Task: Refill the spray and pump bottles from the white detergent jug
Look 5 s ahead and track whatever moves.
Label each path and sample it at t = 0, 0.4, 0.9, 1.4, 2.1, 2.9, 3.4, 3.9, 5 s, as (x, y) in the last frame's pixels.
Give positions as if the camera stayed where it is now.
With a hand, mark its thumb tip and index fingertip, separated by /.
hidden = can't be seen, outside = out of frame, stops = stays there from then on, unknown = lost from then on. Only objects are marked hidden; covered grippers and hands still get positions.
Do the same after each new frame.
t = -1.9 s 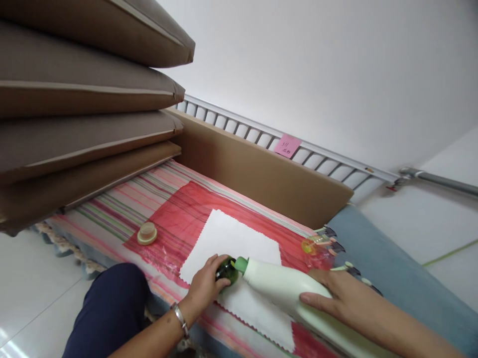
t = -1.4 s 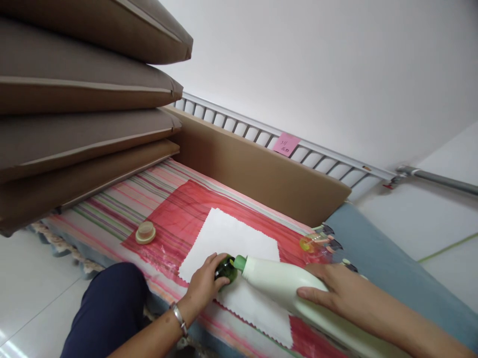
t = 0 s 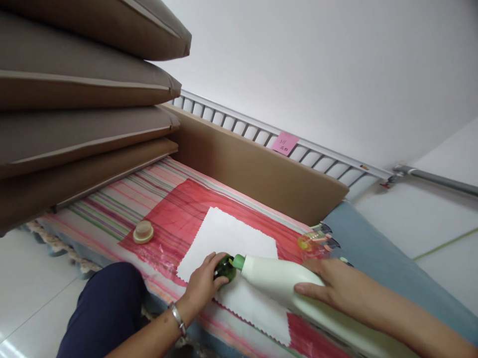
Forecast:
right hand: (297, 283)/(303, 286) (297, 284)/(304, 287) (295, 281)/(302, 284) (299, 282)/(303, 286) (297, 280)/(301, 282) (297, 280)/(302, 282) (297, 280)/(301, 282) (296, 279)/(300, 279) (292, 273)/(301, 276)

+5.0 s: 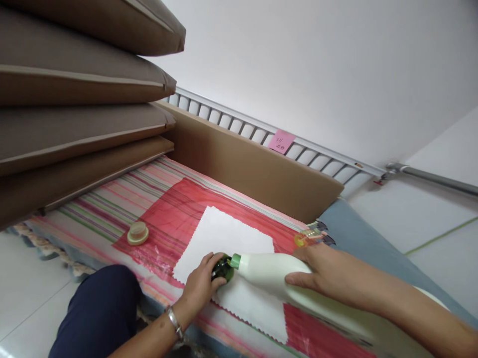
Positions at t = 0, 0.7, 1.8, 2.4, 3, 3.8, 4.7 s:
white detergent jug: (308, 295) (308, 296) (313, 305) (312, 308) (290, 259) (294, 263) (294, 263)
dark green pump bottle: (223, 270) (223, 269) (222, 269) (219, 271) (225, 272) (258, 278) (247, 289)
black pump head with tube: hidden hidden hidden hidden (214, 254) (246, 245) (294, 228)
left hand: (221, 279)/(223, 255) (221, 279)/(223, 255) (220, 278)/(223, 255) (218, 274)/(219, 250) (224, 259)/(221, 244) (260, 258)/(244, 250) (306, 231)/(295, 226)
right hand: (289, 273)/(298, 276) (288, 274)/(299, 275) (289, 284)/(296, 283) (326, 283)/(328, 296) (296, 271)/(293, 272) (285, 279)/(263, 268) (265, 283)/(248, 272)

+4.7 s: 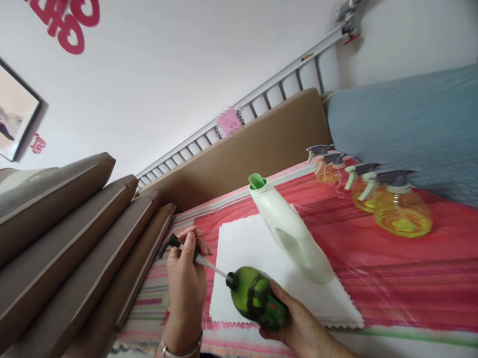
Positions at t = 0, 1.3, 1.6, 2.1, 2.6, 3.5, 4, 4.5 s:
dark green pump bottle: (258, 297) (263, 285) (261, 286) (260, 287) (262, 287) (255, 289) (260, 279) (260, 299)
black pump head with tube: (176, 244) (222, 253) (224, 253) (222, 254) (225, 253) (219, 260) (223, 258) (228, 257)
left hand: (194, 234)/(196, 231) (238, 264)/(235, 251) (236, 269)/(232, 246) (234, 266)/(233, 253) (239, 265)/(237, 252) (235, 270)/(233, 253) unknown
right hand: (269, 279)/(258, 276) (275, 268)/(259, 265) (273, 266)/(253, 270) (272, 268)/(255, 268) (273, 268)/(257, 270) (270, 268)/(247, 276) (279, 272)/(252, 274) (273, 269)/(244, 296)

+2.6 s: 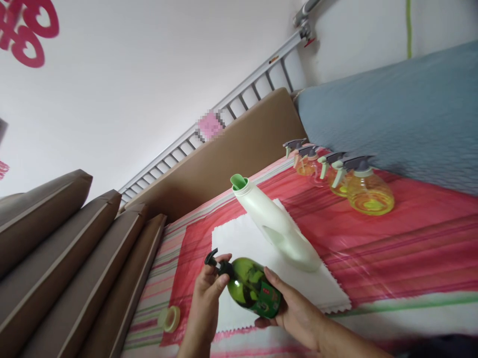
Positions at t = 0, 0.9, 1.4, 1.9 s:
dark green pump bottle: (255, 288) (248, 292) (252, 281) (255, 301)
black pump head with tube: (214, 261) (208, 268) (212, 266) (217, 264)
right hand: (264, 267)/(249, 272) (261, 267)/(240, 280) (268, 270)/(244, 277) (264, 267)/(238, 301)

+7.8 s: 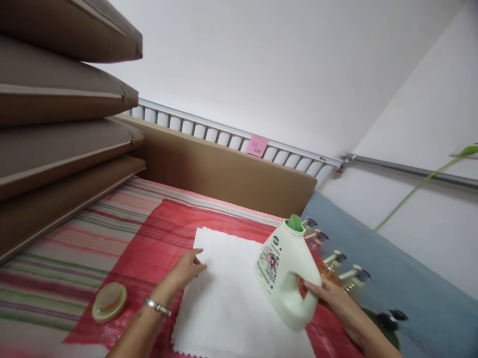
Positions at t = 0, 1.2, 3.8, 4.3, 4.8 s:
white detergent jug: (288, 273) (235, 267) (226, 271) stops
dark green pump bottle: (381, 330) (381, 330) hidden hidden (260, 354)
black pump head with tube: (396, 316) (396, 316) hidden hidden (260, 312)
left hand: (206, 265)/(203, 250) (217, 282)/(222, 244) outside/(275, 313) unknown
right hand: (303, 278)/(302, 282) (264, 278)/(262, 266) unknown

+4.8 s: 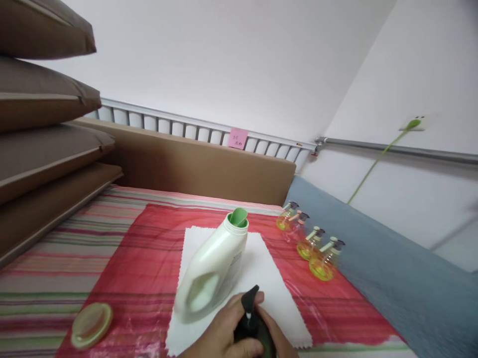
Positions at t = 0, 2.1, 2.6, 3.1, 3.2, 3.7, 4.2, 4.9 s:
white detergent jug: (212, 266) (212, 266) (212, 266) (214, 268) (214, 268) (228, 263) (236, 272) (238, 273)
dark green pump bottle: (255, 338) hidden (252, 335) (275, 316) (280, 305) (305, 244) (310, 230) (303, 218)
black pump head with tube: (249, 300) (246, 305) (172, 257) (183, 276) (187, 277) (203, 277) (210, 277) (215, 276)
left hand: (264, 348)/(264, 303) (257, 343)/(259, 316) (188, 263)/(190, 263) (190, 280)/(190, 259) (194, 280)/(191, 256) (207, 276)/(202, 251) (213, 284)/(211, 257) (220, 284)/(214, 259)

